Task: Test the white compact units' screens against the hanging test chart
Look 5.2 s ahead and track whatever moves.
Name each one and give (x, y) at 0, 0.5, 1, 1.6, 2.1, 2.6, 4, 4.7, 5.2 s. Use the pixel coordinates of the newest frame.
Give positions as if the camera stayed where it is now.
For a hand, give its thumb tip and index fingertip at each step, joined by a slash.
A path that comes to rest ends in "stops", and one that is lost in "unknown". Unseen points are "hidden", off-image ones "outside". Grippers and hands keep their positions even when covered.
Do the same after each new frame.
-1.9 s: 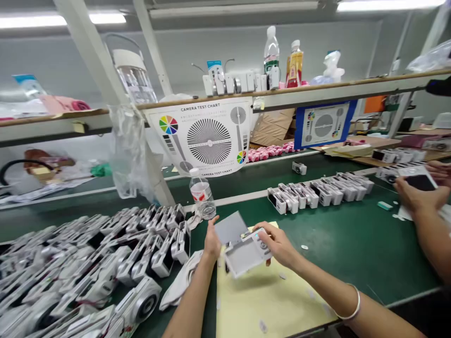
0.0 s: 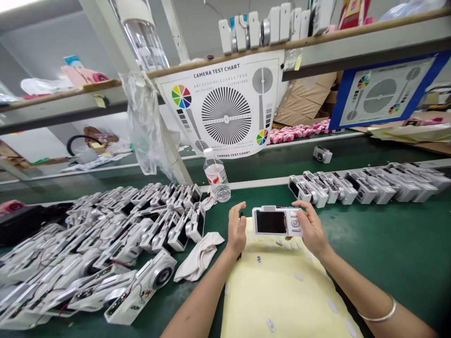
white compact camera: (278, 222) (282, 238) hidden hidden hidden hidden hidden (290, 249) (276, 231)
right hand: (295, 212)/(293, 207) (368, 207)/(348, 192) unknown

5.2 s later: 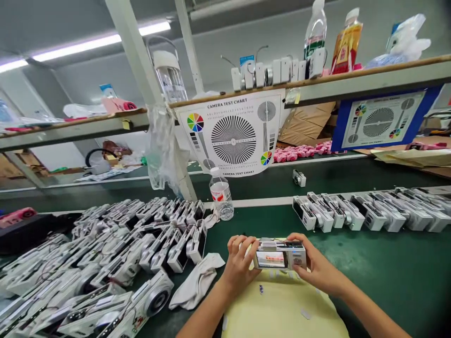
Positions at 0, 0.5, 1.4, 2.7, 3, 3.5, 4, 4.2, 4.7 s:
white compact camera: (280, 255) (279, 259) (278, 259) (277, 260) (278, 261) (280, 261) (281, 261) (281, 261) (282, 270)
left hand: (259, 258)/(260, 244) (256, 266)/(260, 245) (261, 272)/(259, 245) (261, 273)/(259, 244) (263, 273)/(261, 245) (263, 274)/(261, 246) (269, 277)/(262, 247) (266, 276)/(262, 247) (267, 283)/(261, 243)
right hand: (294, 269)/(286, 242) (292, 267)/(284, 243) (291, 261)/(282, 241) (294, 271)/(282, 242) (292, 265)/(283, 241) (292, 260)/(284, 241) (294, 262)/(285, 239) (294, 262)/(284, 240) (299, 293)/(292, 237)

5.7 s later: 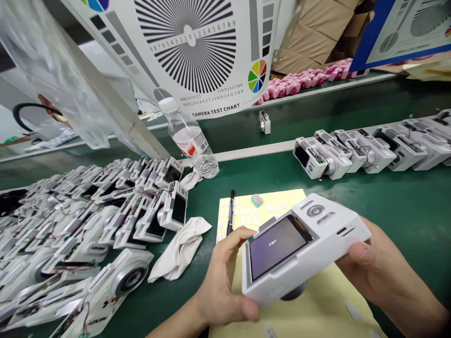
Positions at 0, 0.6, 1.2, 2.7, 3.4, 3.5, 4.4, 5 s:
white compact camera: (302, 248) (289, 231) (295, 230) (280, 221) (281, 222) (280, 222) (274, 213) (271, 212)
left hand: (262, 329)/(266, 241) (252, 309)/(245, 229) (277, 295)/(248, 230) (255, 252)/(257, 219) (256, 253)/(258, 220) (257, 253)/(258, 220) (257, 248)/(246, 226) (265, 246)/(252, 226)
right hand: (349, 240)/(303, 198) (315, 222)/(290, 211) (299, 210)/(281, 201) (315, 210)/(293, 206) (319, 210)/(294, 207) (318, 210)/(294, 207) (311, 223)/(293, 185) (313, 220)/(295, 184)

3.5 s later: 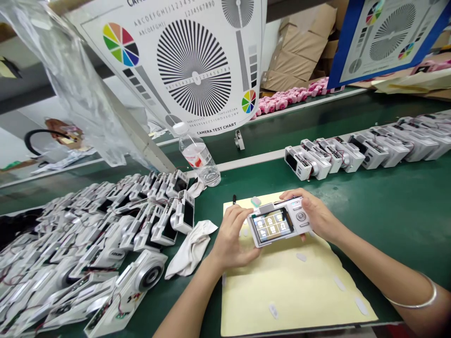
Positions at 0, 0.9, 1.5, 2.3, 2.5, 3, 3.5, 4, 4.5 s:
white compact camera: (279, 222) (273, 214) (270, 214) (262, 193) (268, 174) (246, 139) (233, 144) stops
white compact camera: (297, 163) (297, 163) (297, 163) (297, 163) (297, 163) (297, 163) (297, 163) (293, 173) (294, 175)
left hand: (258, 241)/(257, 213) (257, 234)/(247, 221) (264, 234)/(252, 221) (267, 210)/(263, 188) (273, 179)/(269, 160) (259, 137)/(255, 132) (273, 138)/(270, 132) (291, 182)/(288, 158) (283, 189)/(285, 161)
right hand: (299, 199)/(284, 202) (296, 210)/(282, 184) (298, 208)/(284, 183) (304, 187)/(302, 188) (306, 180)/(305, 186) (281, 205)/(277, 205) (285, 203)/(280, 202) (304, 179)/(301, 181) (319, 170)/(316, 176)

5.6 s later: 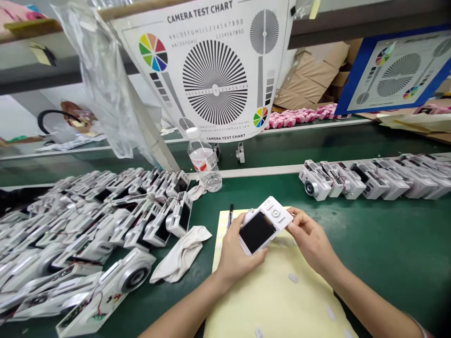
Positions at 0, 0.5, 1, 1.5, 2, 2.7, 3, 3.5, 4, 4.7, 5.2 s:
white compact camera: (265, 226) (272, 233) (272, 235) (276, 234) (282, 247) (282, 249) (282, 249) (282, 248) (227, 195) (202, 184) (245, 205)
white cleaning cloth: (181, 254) (181, 254) (181, 254) (181, 254) (181, 254) (181, 254) (181, 254) (181, 254) (181, 254) (172, 259) (210, 247)
left hand: (263, 247)/(251, 215) (270, 256)/(265, 227) (271, 253)/(267, 239) (272, 261)/(263, 228) (266, 269)/(262, 229) (267, 270)/(263, 233) (267, 270)/(265, 233) (266, 270)/(266, 233) (232, 214)/(214, 197) (201, 205)/(179, 192) (240, 226)/(234, 210)
right hand: (289, 222)/(295, 229) (290, 227)/(278, 207) (287, 225)/(277, 213) (297, 230)/(283, 209) (298, 226)/(281, 231) (301, 229)/(283, 235) (300, 228)/(282, 234) (298, 229)/(283, 234) (303, 203)/(298, 199) (183, 241)/(183, 235) unknown

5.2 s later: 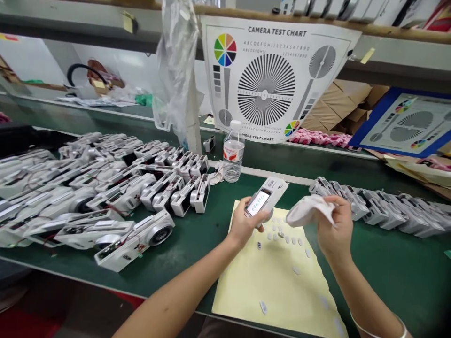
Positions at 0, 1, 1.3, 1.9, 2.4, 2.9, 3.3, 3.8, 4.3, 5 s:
white compact camera: (266, 198) (279, 222) (285, 223) (273, 214) (279, 220) (278, 222) (280, 225) (286, 227) (278, 224) (281, 221)
white cleaning cloth: (231, 224) (306, 217) (334, 210) (346, 209) (310, 236) (301, 230) (307, 232) (324, 216) (313, 235) (312, 238)
left hand: (269, 211)/(259, 199) (286, 236)/(276, 221) (284, 233)/(279, 221) (276, 221)/(268, 213) (284, 234)/(271, 215) (287, 240)/(275, 216) (289, 242)/(279, 218) (289, 239)/(276, 218) (284, 238)/(274, 218) (277, 238)/(273, 209)

